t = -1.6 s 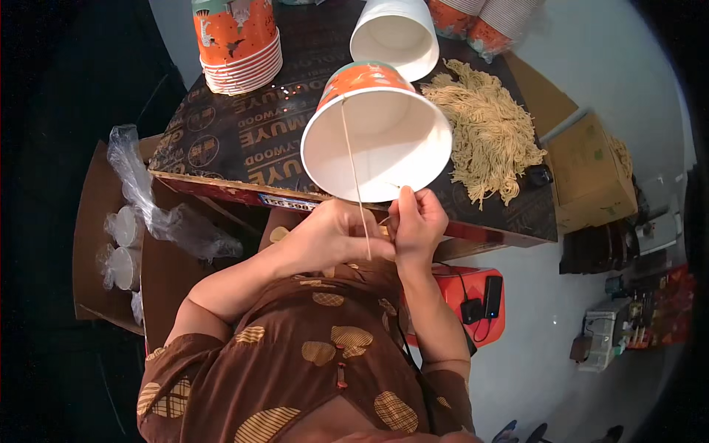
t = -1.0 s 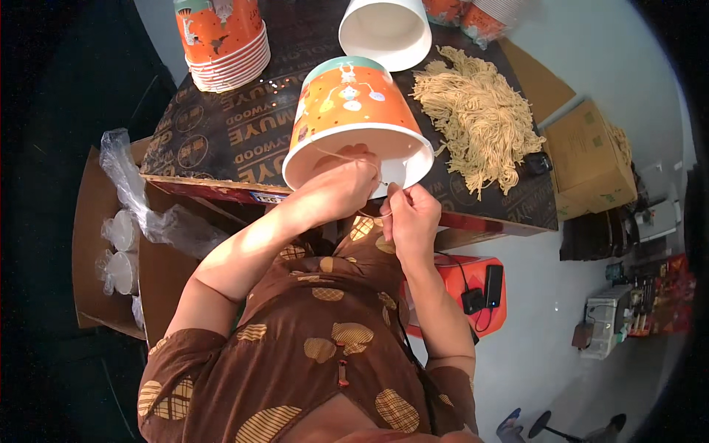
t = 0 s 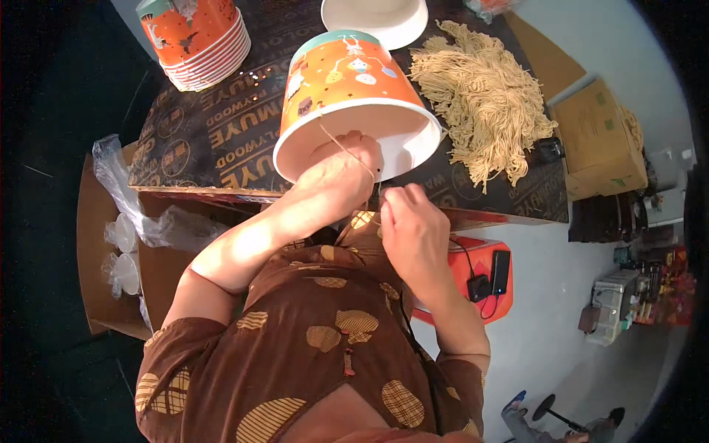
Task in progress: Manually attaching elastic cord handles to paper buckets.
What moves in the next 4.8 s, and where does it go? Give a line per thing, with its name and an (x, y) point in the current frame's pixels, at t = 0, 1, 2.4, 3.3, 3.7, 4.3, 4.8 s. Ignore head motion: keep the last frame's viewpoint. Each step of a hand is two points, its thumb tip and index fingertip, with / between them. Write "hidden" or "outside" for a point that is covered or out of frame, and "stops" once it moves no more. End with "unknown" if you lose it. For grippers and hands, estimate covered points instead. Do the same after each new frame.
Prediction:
orange paper bucket: (354, 105) (366, 112) (373, 109) (367, 106) (375, 108) (369, 108) (365, 106)
beige elastic cord: (361, 164) (364, 176) (373, 177) (368, 180) (375, 174) (371, 176) (360, 177)
left hand: (356, 165)/(354, 159) (388, 178)/(375, 183) (393, 178)/(387, 179) (380, 180)/(382, 179) (384, 177)/(380, 178) (380, 184)/(377, 183) (376, 183)/(383, 177)
right hand: (386, 204)/(389, 199) (398, 185)/(400, 180) (383, 211)/(387, 213) (395, 184)/(397, 176) (397, 184)/(403, 181) (391, 194)/(397, 187) (401, 176)/(406, 164)

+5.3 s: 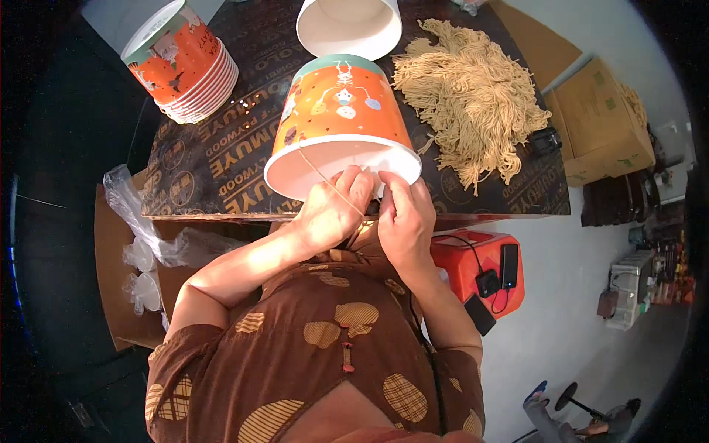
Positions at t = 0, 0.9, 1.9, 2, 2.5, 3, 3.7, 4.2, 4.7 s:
orange paper bucket: (342, 125) (345, 125) (356, 133) stops
beige elastic cord: (343, 197) (340, 192) (358, 190) (360, 194) (358, 192) (359, 195) (361, 193) (359, 202) (356, 206)
left hand: (361, 196)/(368, 180) (361, 190)/(361, 184) (364, 187)/(353, 187) (371, 189)/(358, 194) (378, 188)/(367, 200) (379, 189)/(366, 201) stops
right hand: (389, 191)/(385, 172) (381, 202)/(385, 195) (384, 224)/(388, 216) (386, 223)/(385, 213) (386, 226)/(387, 213) (370, 236)/(380, 217) (363, 218)/(369, 209) (391, 221)/(392, 217) (384, 228)/(390, 225)

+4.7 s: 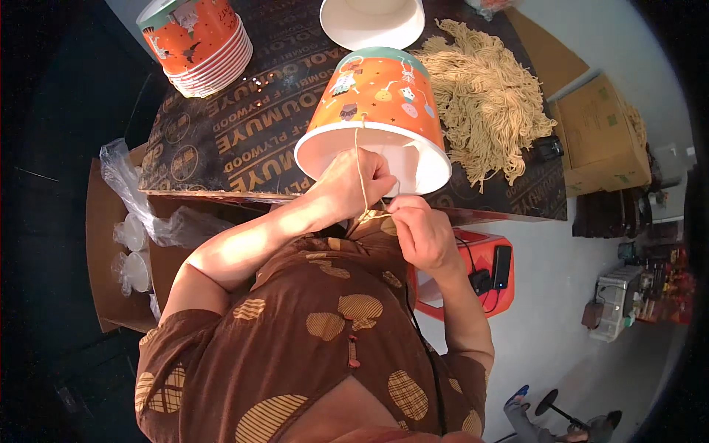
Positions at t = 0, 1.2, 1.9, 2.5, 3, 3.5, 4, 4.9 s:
beige elastic cord: (364, 193) (370, 190) (369, 184) (364, 185) (361, 188) (358, 182) stops
left hand: (391, 182)/(376, 188) (378, 198)/(379, 191) (379, 191)/(376, 189) (377, 191)/(375, 190) (376, 192)/(374, 191) (375, 184)/(375, 183) (374, 183)/(377, 176) (370, 193)/(365, 187)
right hand: (391, 216)/(398, 213) (388, 206)/(392, 206) (384, 211)/(394, 199) (385, 207)/(394, 195) (382, 211)/(388, 194) (383, 203)/(390, 187) (381, 196)/(384, 190) (380, 192)/(387, 189)

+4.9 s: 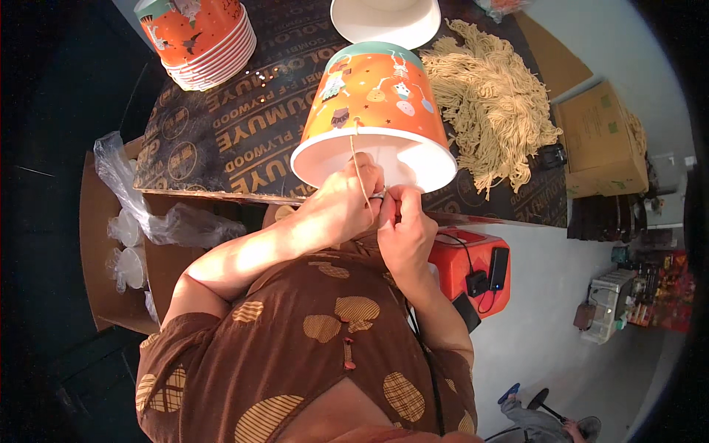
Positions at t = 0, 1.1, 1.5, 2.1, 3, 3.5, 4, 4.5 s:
orange paper bucket: (374, 116) (377, 118) (377, 116) (382, 118) (367, 118) (369, 115) (346, 154) (321, 156)
left hand: (377, 197)/(372, 191) (374, 196)/(371, 190) (370, 198)/(368, 191) (369, 200)/(369, 195) (368, 186)/(368, 182) (367, 185)/(365, 180) (265, 227)/(249, 123) (171, 199)/(126, 110)
right hand: (386, 195)/(394, 193) (382, 201)/(386, 195) (383, 199)/(387, 194) (383, 197)/(384, 196) (385, 218)/(391, 214) (389, 212)/(402, 217) (399, 205)/(406, 183) (394, 197)/(414, 150)

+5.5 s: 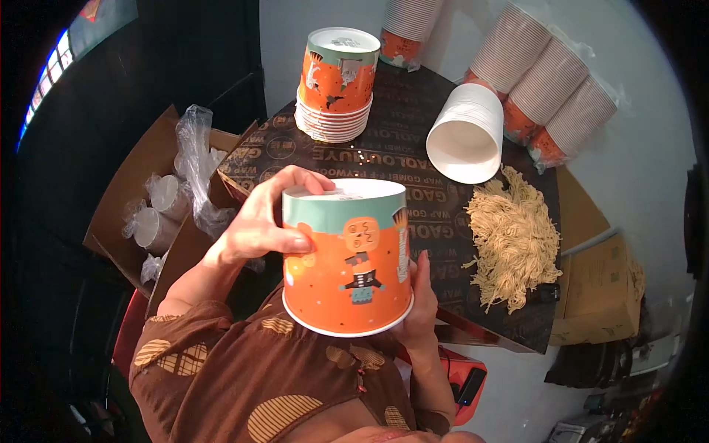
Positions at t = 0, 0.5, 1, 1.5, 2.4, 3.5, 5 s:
orange paper bucket: (347, 257) (344, 267) (328, 261) (244, 43) (343, 47) (344, 71) (344, 71)
left hand: (309, 243)/(320, 189) (294, 223)/(305, 206) (278, 289)/(315, 177) (215, 11)/(208, 1) (369, 26)/(330, 18) (370, 62)/(354, 17) (459, 122)/(464, 113)
right hand: (380, 286)/(419, 248) (384, 277)/(399, 249) (376, 278)/(400, 243) (464, 275)/(467, 261) (458, 276)/(459, 267) (453, 273)/(455, 265) (451, 273)/(455, 265)

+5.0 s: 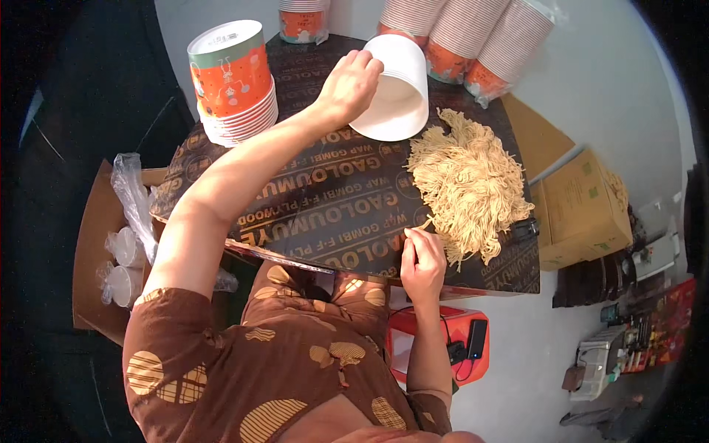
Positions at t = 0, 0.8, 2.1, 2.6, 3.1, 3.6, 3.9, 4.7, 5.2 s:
orange paper bucket: (390, 100) (389, 101) (366, 171) (361, 170) (355, 170) (355, 168) (368, 186) (349, 180) (372, 175)
left hand: (373, 81)/(375, 70) (374, 76)/(377, 69) (327, 164)/(351, 136) (314, 172)/(326, 143) (308, 171)/(313, 149) (309, 183)/(306, 164) (320, 209)/(311, 199) (320, 204)/(316, 197) (336, 198)/(342, 187)
right hand: (409, 241)/(410, 232) (406, 242)/(408, 233) (478, 252)/(480, 249) (487, 237)/(488, 234) (485, 242)/(487, 241) (469, 247)/(473, 248) (416, 248)/(420, 241) (493, 249)/(492, 249) (483, 244)/(484, 236)

